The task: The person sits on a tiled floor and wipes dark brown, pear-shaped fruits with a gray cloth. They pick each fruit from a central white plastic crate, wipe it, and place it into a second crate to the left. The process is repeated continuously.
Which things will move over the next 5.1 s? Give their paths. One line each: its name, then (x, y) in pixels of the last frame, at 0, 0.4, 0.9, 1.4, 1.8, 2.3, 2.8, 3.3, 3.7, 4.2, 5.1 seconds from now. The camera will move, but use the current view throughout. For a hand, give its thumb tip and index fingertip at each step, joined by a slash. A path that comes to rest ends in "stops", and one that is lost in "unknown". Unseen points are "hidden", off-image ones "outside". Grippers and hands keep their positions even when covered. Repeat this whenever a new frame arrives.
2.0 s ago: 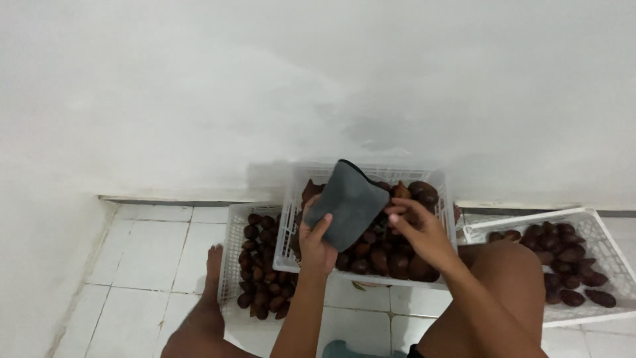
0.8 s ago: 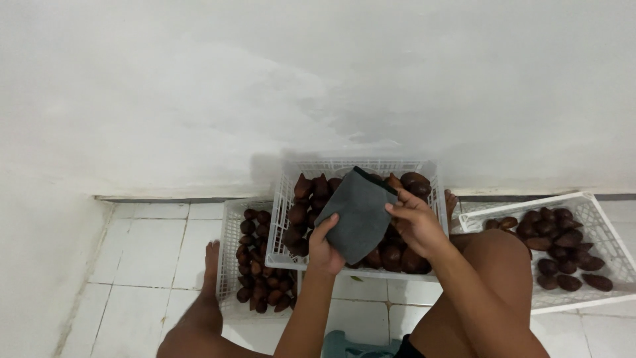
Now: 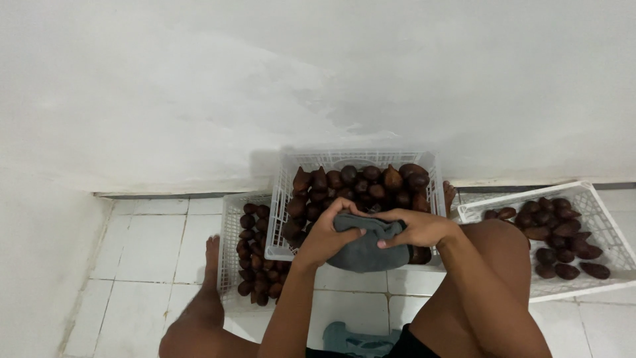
gray cloth: (368, 244) (398, 178) (400, 170) (402, 170) (350, 200) (335, 213) (360, 186) (346, 196) (378, 172) (357, 190) (376, 179)
dark brown pear-shaped fruit: hidden (328, 215) (327, 215) (331, 210) (331, 218) (328, 228) (346, 215) (342, 212) (341, 210) (339, 210) (335, 209)
left hand: (365, 230)/(359, 216) (326, 194)/(324, 194) (331, 223)/(326, 209) (338, 214)/(330, 201) (347, 212)/(340, 203) (339, 221)/(338, 205) (349, 226)/(340, 213) (347, 220)/(340, 214) (345, 219)/(338, 212) (345, 219)/(335, 213) (336, 214)/(332, 202)
right hand: (367, 250)/(359, 222) (400, 190)/(405, 165) (408, 177)/(407, 157) (411, 179)/(409, 156) (376, 222)/(350, 189) (334, 224)/(328, 198) (357, 190)/(369, 183) (351, 178)/(350, 195) (388, 158)/(384, 165) (367, 178)/(366, 183) (387, 168)/(387, 168)

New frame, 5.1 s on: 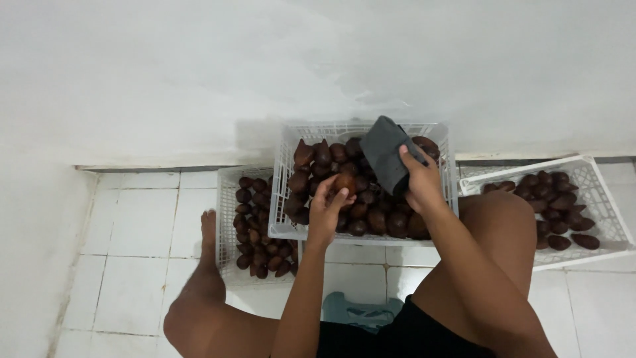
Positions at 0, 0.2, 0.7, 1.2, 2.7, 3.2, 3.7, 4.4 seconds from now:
gray cloth: (389, 153) (371, 171) (387, 157) (349, 182) (350, 172) (353, 176) (337, 187) (341, 192)
dark brown pear-shaped fruit: (344, 184) (349, 185) (345, 184) (333, 196) (336, 193) (346, 188) (327, 200) hidden
left hand: (345, 190)/(339, 176) (348, 190)/(341, 174) (344, 187)/(335, 171) (344, 189)/(335, 175) (344, 188)/(338, 185) (348, 196)/(338, 190) (339, 192)/(338, 182) (338, 196)/(346, 193)
right hand: (401, 142)/(399, 141) (378, 162)/(379, 161) (400, 146)/(400, 147) (358, 185)/(345, 167) (357, 183)/(352, 159) (355, 168)/(353, 170) (340, 196)/(336, 174) (345, 215)/(338, 183)

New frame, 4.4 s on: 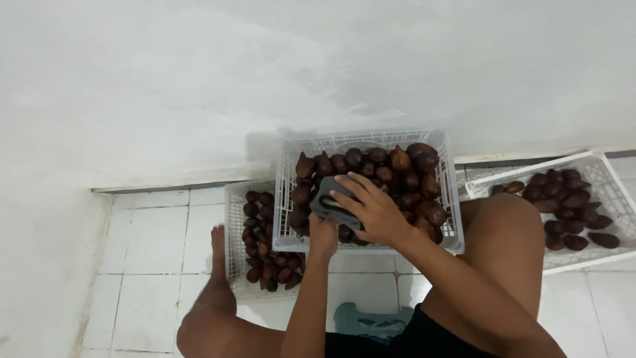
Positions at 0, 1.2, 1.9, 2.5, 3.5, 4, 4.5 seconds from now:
gray cloth: (336, 202) (342, 184) (344, 187) (366, 190) (344, 186) (343, 188) (270, 205)
dark brown pear-shaped fruit: hidden (346, 203) (341, 207) (366, 209) (341, 198) (331, 194) (236, 224)
left hand: (337, 205)/(345, 202) (349, 204)/(346, 190) (355, 200)/(354, 198) (370, 216)/(362, 198) (350, 209)/(337, 186) (331, 200)/(320, 182) (226, 226)/(229, 207)
right hand: (341, 224)/(333, 193) (345, 187)/(350, 180) (353, 200)/(349, 176) (366, 176)/(370, 195) (345, 178)/(347, 176) (343, 194)/(346, 178) (260, 224)/(268, 188)

